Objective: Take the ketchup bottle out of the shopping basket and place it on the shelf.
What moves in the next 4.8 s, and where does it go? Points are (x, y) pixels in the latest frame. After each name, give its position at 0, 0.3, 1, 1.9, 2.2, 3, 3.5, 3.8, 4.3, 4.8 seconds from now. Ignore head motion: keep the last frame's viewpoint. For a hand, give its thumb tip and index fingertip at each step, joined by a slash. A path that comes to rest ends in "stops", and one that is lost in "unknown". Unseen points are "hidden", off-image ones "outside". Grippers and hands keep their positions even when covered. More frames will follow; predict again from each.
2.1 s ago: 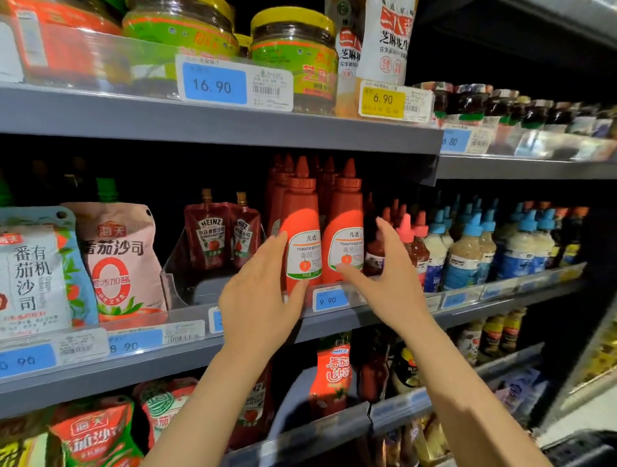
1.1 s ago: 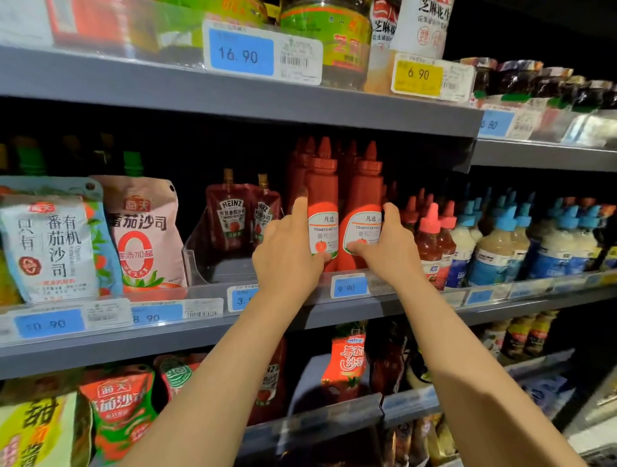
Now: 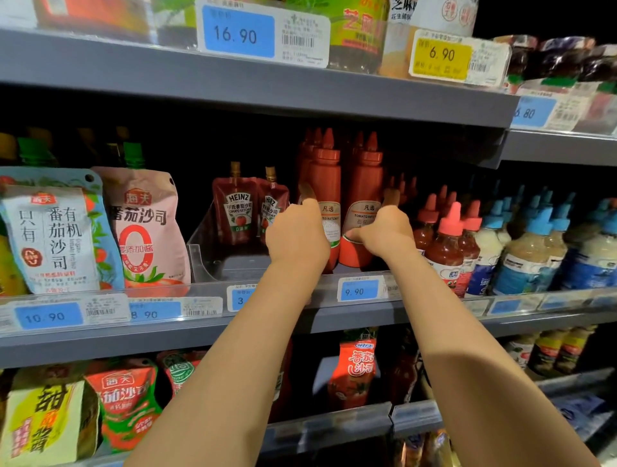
red ketchup squeeze bottle: (325, 202) (324, 199) (319, 194) (307, 189) stops
left hand: (312, 230)/(300, 209) (325, 240)/(303, 212) (292, 286)/(274, 269) outside/(538, 458) outside outside outside outside outside outside
right hand: (346, 233)/(372, 224) (346, 222)/(382, 195) (302, 230)/(329, 228) outside outside outside outside outside outside outside

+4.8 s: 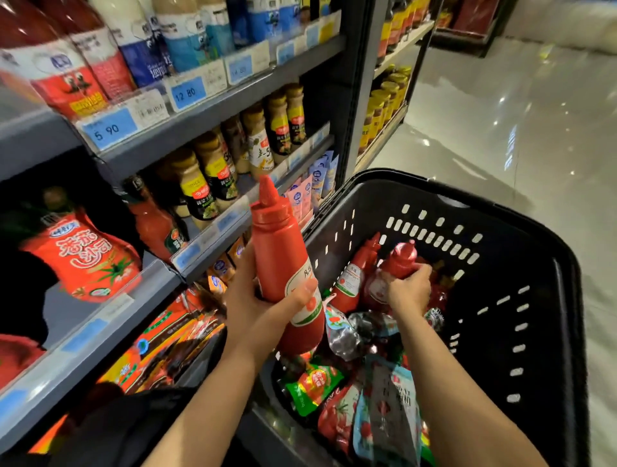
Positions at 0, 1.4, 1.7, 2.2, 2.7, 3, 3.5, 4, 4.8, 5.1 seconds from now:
red ketchup squeeze bottle: (286, 272) hidden hidden hidden hidden hidden hidden hidden outside outside
red ketchup squeeze bottle: (390, 274) outside outside outside outside outside stops
right hand: (386, 269)/(409, 269) outside outside outside outside outside unknown

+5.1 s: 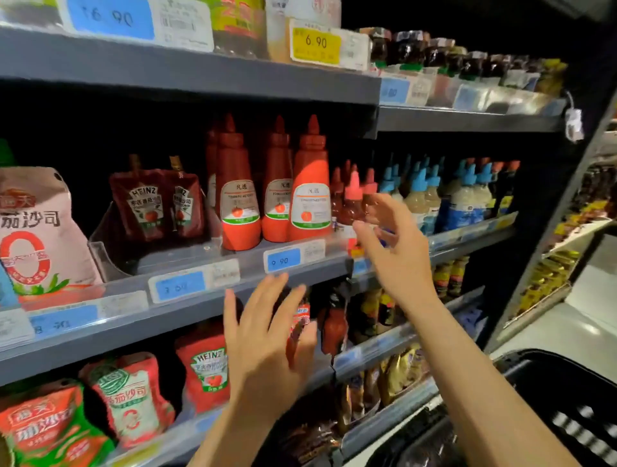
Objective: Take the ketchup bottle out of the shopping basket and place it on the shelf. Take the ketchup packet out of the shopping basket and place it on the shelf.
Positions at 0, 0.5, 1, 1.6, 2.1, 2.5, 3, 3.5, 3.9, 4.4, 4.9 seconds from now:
red ketchup squeeze bottle: hidden outside (512, 459) (603, 443) (391, 244) (274, 187) (254, 190) (253, 195) stops
left hand: (309, 318)/(300, 282) (482, 464)/(460, 394) outside/(455, 403) (461, 452)/(450, 414) (183, 323)/(162, 284) (159, 312)/(124, 269) (161, 310)/(125, 271) (316, 339)/(305, 287) outside/(552, 451) outside outside
right hand: (356, 224)/(370, 195) outside (476, 456)/outside (559, 433)/(587, 437) (339, 279)/(378, 242) (248, 223)/(279, 181) (236, 224)/(266, 184) (371, 317)/(377, 285) outside outside outside

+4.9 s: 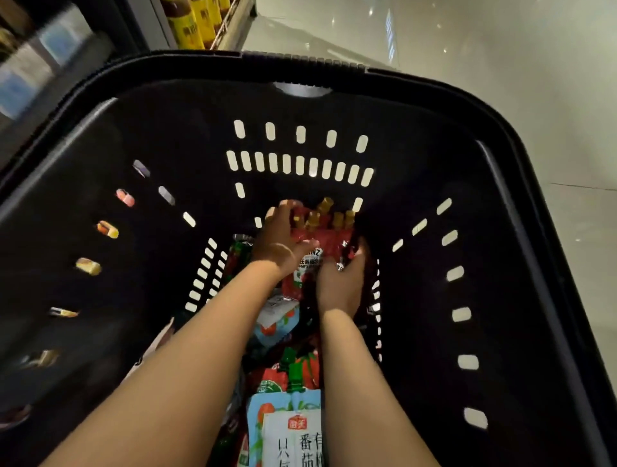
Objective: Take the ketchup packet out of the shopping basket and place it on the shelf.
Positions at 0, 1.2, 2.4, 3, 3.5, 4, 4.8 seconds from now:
bunch of red Heinz ketchup pouches: (310, 253) (229, 294) (193, 299) hidden hidden hidden hidden
bunch of red Heinz ketchup pouches: (343, 246) (315, 278) (292, 275) hidden hidden hidden hidden
left hand: (321, 243)/(301, 208) (221, 265)/(204, 260) (179, 261)/(157, 250) unknown
right hand: (330, 246)/(361, 234) (311, 246)/(314, 205) (301, 260)/(285, 231) unknown

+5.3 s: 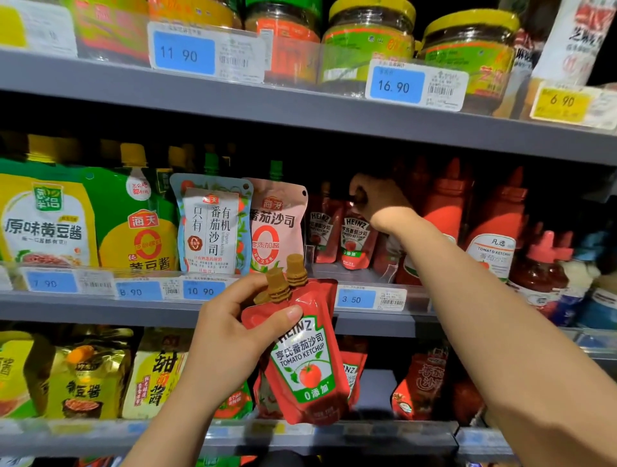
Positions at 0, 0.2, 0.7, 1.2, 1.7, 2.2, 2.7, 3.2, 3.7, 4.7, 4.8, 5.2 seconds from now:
bunch of red Heinz ketchup pouches: (304, 351) (301, 350) (308, 354) (343, 355) (319, 335) (273, 331) (288, 331) (309, 336) (293, 328) (273, 342) (270, 341) (279, 339)
red Heinz ketchup pouch: hidden hidden hidden (368, 319) (357, 302) (341, 223) (325, 236) stops
red Heinz ketchup pouch: hidden hidden hidden hidden hidden hidden hidden hidden (315, 330) (359, 247) stops
left hand: (309, 314)/(294, 280) (304, 315)/(292, 278) (320, 320)/(305, 291) (350, 315)/(341, 283) (316, 292)/(299, 260) (277, 296)/(262, 266) (293, 293)/(276, 266) (317, 296)/(301, 268) (303, 289)/(295, 261) (279, 283)/(269, 266) (277, 281)/(267, 264) (282, 282)/(277, 268)
right hand: (359, 205)/(353, 191) (360, 210)/(356, 178) (375, 205)/(355, 175) (353, 292)/(348, 280) (341, 257)/(339, 254) (352, 189)/(352, 184) (350, 216)/(340, 202) (312, 290)/(316, 272) (314, 272)/(315, 269) (348, 236)/(351, 185) (351, 232)/(350, 187) (364, 254)/(351, 186)

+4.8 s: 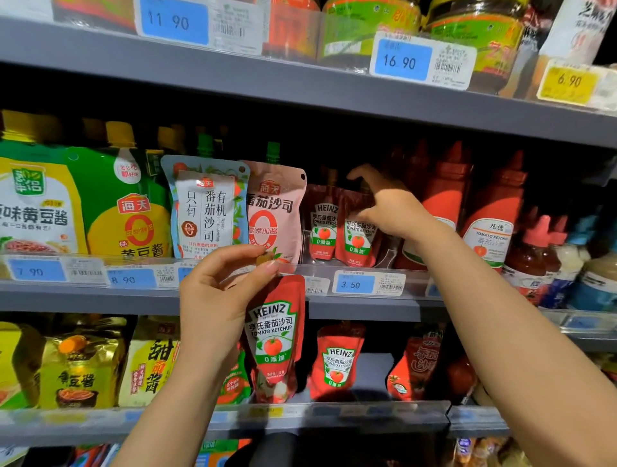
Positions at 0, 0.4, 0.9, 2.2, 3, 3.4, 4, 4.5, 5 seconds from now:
bunch of red Heinz ketchup pouches: (273, 327) (282, 325) (341, 310) (330, 230) hidden hidden hidden hidden hidden
left hand: (278, 267)/(267, 250) (284, 267)/(278, 253) (355, 255)/(346, 236) (327, 284)/(322, 250) outside outside outside outside outside
right hand: (350, 217)/(349, 171) (362, 240)/(350, 170) (341, 308)/(340, 262) (346, 240)/(357, 192) outside outside outside outside outside

